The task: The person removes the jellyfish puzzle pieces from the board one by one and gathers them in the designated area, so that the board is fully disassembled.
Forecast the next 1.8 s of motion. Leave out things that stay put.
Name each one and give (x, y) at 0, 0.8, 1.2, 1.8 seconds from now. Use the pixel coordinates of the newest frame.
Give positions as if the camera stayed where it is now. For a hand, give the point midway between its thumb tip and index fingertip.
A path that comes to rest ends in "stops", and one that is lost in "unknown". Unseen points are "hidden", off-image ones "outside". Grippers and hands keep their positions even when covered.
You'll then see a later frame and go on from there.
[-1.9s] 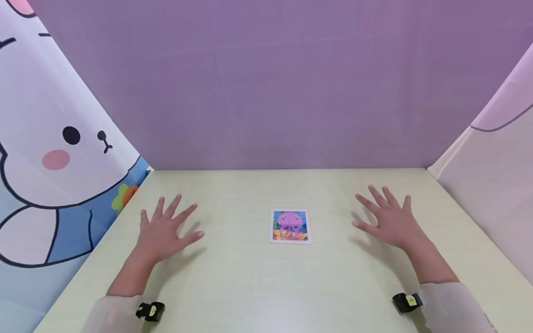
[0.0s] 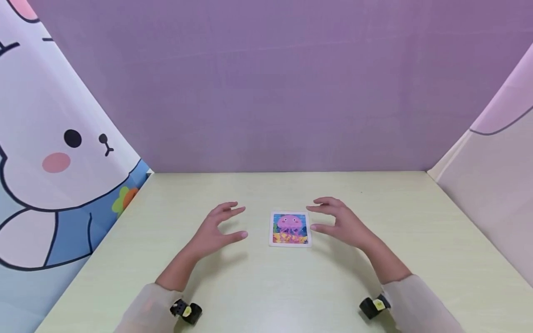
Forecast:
left hand: (244, 222) (259, 222) (266, 219) (273, 219)
right hand: (309, 218) (290, 222) (285, 223) (285, 224)

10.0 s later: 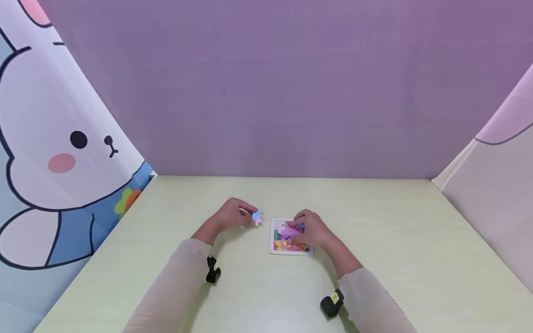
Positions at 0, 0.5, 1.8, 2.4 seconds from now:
blue and pink corner puzzle piece: (257, 218) (247, 213) (249, 211) (250, 209)
left hand: (253, 218) (242, 214) (246, 210) (252, 209)

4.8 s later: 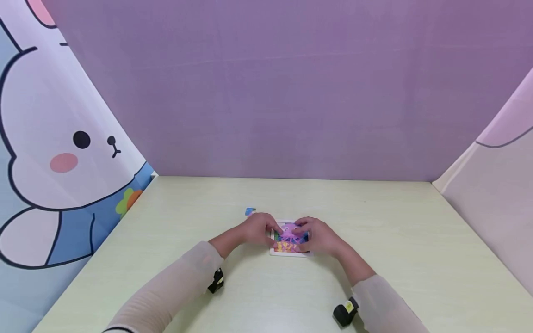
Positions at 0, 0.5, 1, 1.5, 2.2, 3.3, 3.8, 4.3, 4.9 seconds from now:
green and purple puzzle piece: (280, 237) (280, 237) (281, 236) (281, 235) (274, 231) (254, 219) (244, 214) (236, 211) (236, 209)
left hand: (278, 241) (279, 242) (280, 240) (281, 239) (272, 235) (253, 221) (243, 217) (234, 212) (232, 211)

